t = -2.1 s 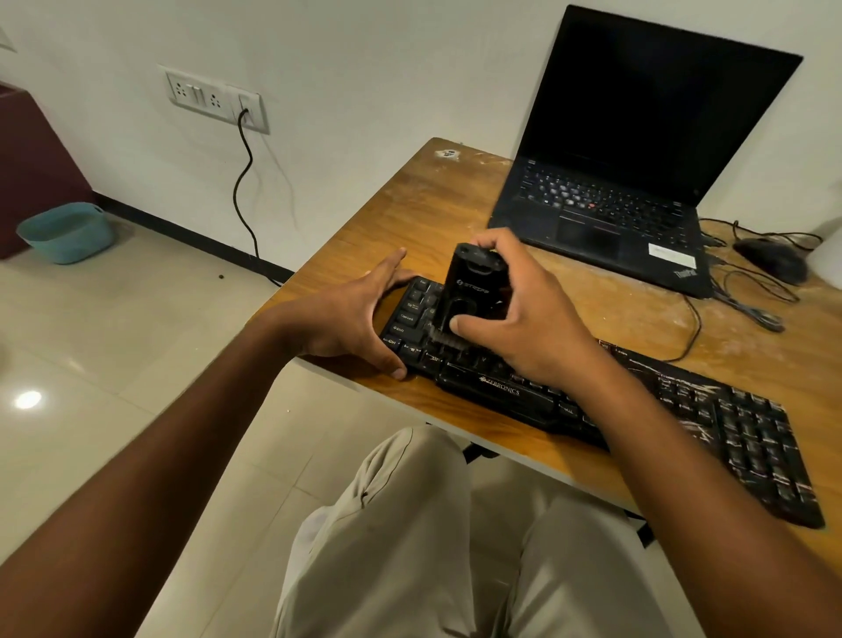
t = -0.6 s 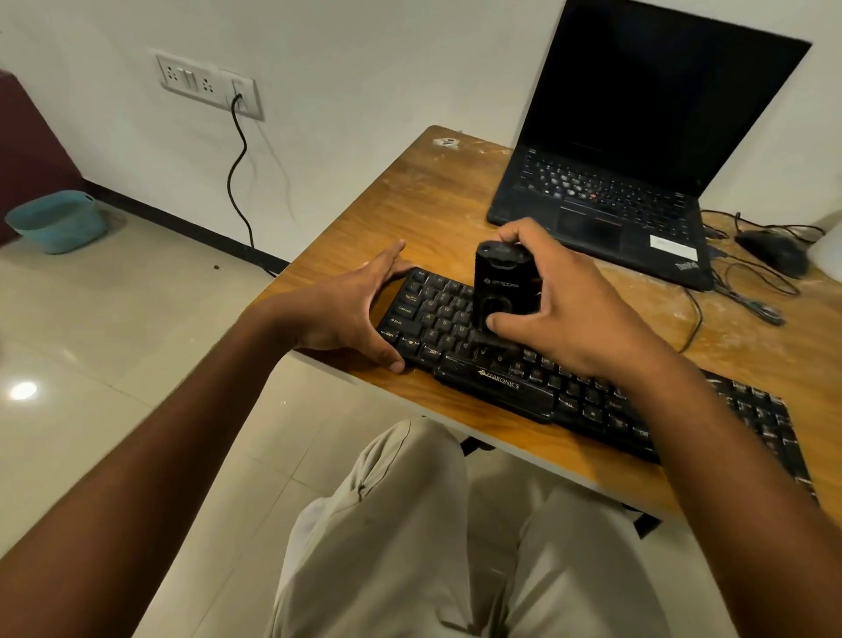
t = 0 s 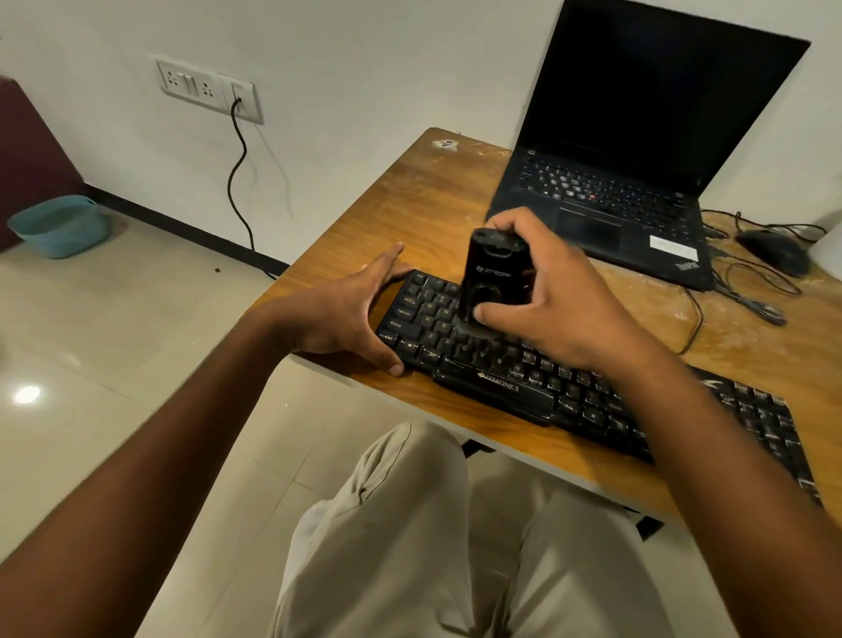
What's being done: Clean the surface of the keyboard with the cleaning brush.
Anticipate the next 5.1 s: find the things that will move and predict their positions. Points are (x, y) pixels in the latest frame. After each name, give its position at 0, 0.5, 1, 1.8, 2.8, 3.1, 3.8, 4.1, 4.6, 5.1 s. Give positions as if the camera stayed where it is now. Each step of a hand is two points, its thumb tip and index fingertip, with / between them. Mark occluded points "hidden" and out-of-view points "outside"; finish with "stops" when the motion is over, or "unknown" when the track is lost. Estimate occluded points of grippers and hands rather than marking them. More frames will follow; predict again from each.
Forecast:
black cleaning brush: (495, 279) (509, 300) (406, 297) (473, 324) (473, 333) (511, 304) (451, 309) (515, 316) (515, 332) (540, 322)
left hand: (398, 378)/(406, 250) (383, 376)/(405, 249) (375, 368)/(414, 277) (371, 366)/(408, 250) (372, 367)/(409, 251) stops
right hand: (475, 313)/(484, 240) (490, 326)/(500, 258) (386, 324)/(394, 251) (457, 356)/(447, 281) (458, 362)/(453, 286) (487, 335)/(498, 261) (435, 339)/(438, 267) (497, 348)/(494, 277) (499, 362)/(493, 293) (519, 353)/(524, 284)

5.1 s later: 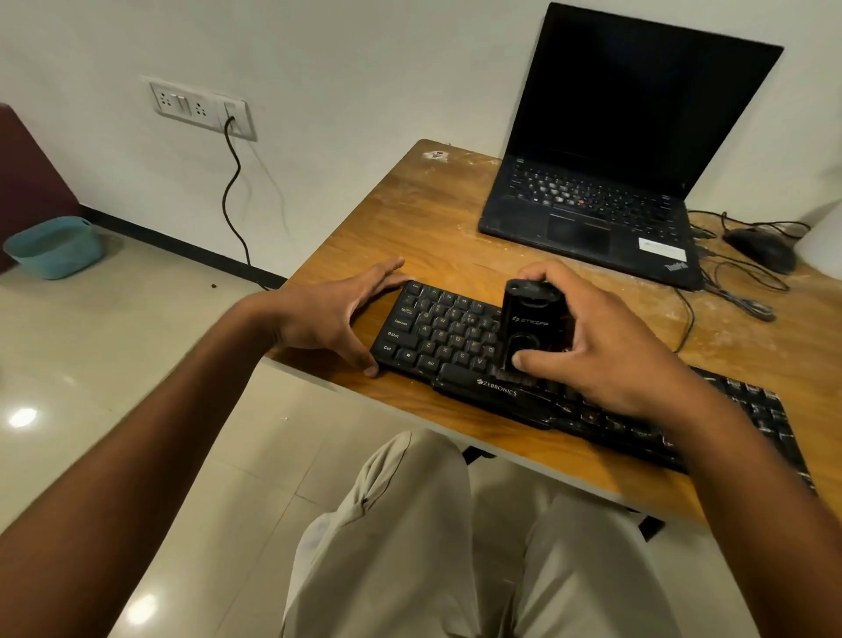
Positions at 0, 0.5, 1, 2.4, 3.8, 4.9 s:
black cleaning brush: (533, 328) (560, 262) (560, 287) (567, 263) (553, 287) (540, 293)
left hand: (375, 381)/(406, 265) (425, 384)/(454, 257) (434, 390)/(462, 257) stops
right hand: (514, 359)/(516, 292) (536, 288)/(563, 224) (541, 315)/(554, 251) (547, 291)/(565, 223) (538, 313)/(546, 245) (523, 320)/(531, 252)

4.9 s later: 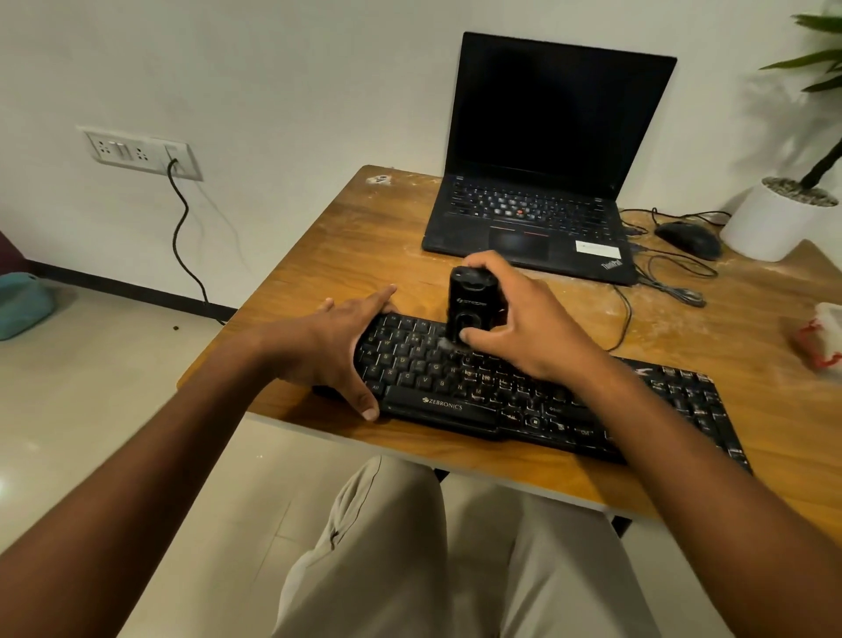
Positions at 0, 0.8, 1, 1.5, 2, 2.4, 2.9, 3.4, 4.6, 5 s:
black cleaning brush: (474, 306) (489, 297) (456, 311) (450, 301) (454, 292) (500, 299) (509, 307) (478, 325) (515, 327) (489, 321)
right hand: (462, 334)/(460, 268) (477, 324)/(479, 257) (448, 340)/(445, 275) (440, 329)/(443, 264) (440, 323)/(447, 257) (489, 326)/(485, 262) (501, 335)/(495, 271) (468, 354)/(462, 289) (502, 358)/(499, 291) (476, 348)/(476, 282)

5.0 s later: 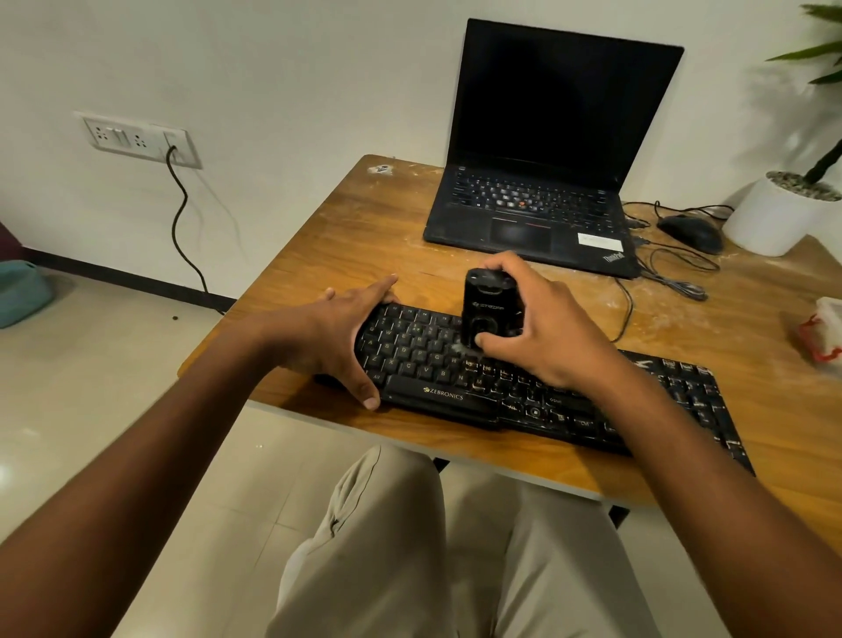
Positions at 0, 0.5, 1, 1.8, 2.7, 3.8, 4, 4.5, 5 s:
black cleaning brush: (491, 312) (481, 313) (464, 303) (493, 327) (470, 316) (467, 318) (514, 328) (501, 346) (493, 341)
right hand: (477, 339)/(478, 272) (467, 342)/(470, 275) (455, 331)/(451, 267) (483, 359)/(473, 292) (455, 346)/(458, 277) (453, 348)/(452, 282) (499, 359)/(494, 290) (493, 378)/(480, 312) (480, 373)/(473, 306)

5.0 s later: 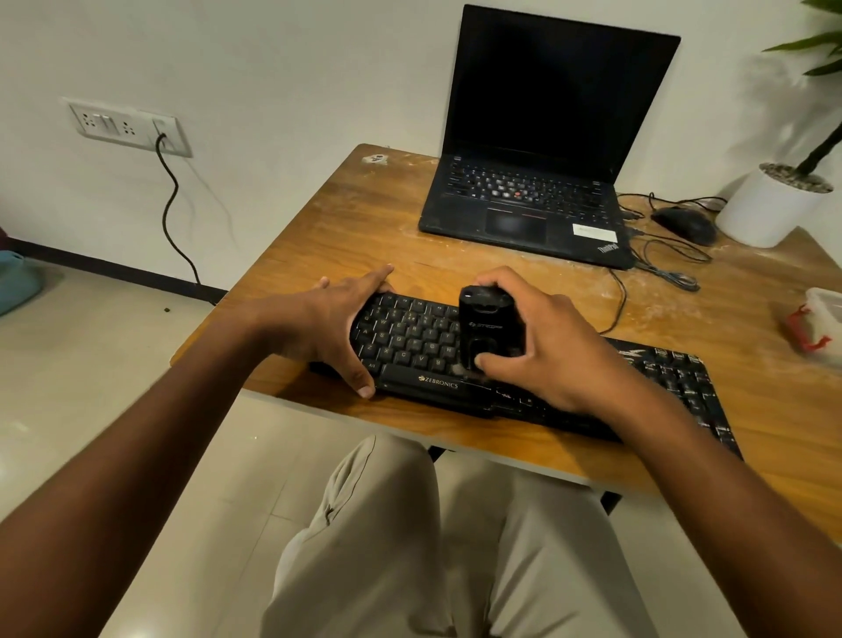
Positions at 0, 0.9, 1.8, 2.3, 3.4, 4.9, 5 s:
black cleaning brush: (488, 329) (468, 311) (522, 333) (523, 340) (484, 348) (419, 306) (401, 312)
left hand: (377, 392)/(395, 260) (375, 392)/(395, 260) (375, 392)/(396, 261) (376, 396)/(398, 262) (376, 398)/(399, 266) (377, 400)/(405, 286) (376, 398)/(403, 293)
right hand: (475, 361)/(469, 294) (451, 345)/(456, 276) (511, 366)/(503, 298) (513, 371)/(504, 305) (473, 378)/(466, 306) (406, 339)/(408, 266) (395, 345)/(392, 275)

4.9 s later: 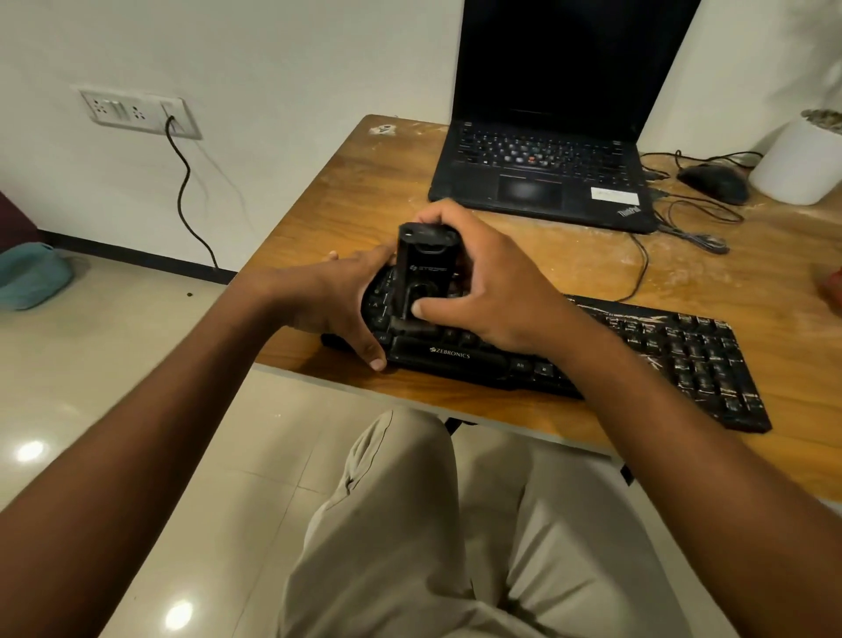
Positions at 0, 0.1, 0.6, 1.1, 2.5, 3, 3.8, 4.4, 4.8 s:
black cleaning brush: (426, 275) (409, 282) (425, 288) (523, 311) (542, 251) (548, 242) (571, 260) (589, 263) (547, 253)
left hand: (389, 372)/(414, 258) (388, 371)/(413, 265) (387, 371)/(410, 256) (386, 368)/(404, 235) (487, 388)/(499, 274) stops
right hand: (415, 309)/(414, 234) (403, 316)/(398, 244) (418, 325)/(407, 252) (519, 346)/(497, 275) (527, 279)/(540, 215) (534, 271)/(546, 205) (556, 288)/(564, 222) (575, 294)/(583, 226) (534, 277)/(552, 213)

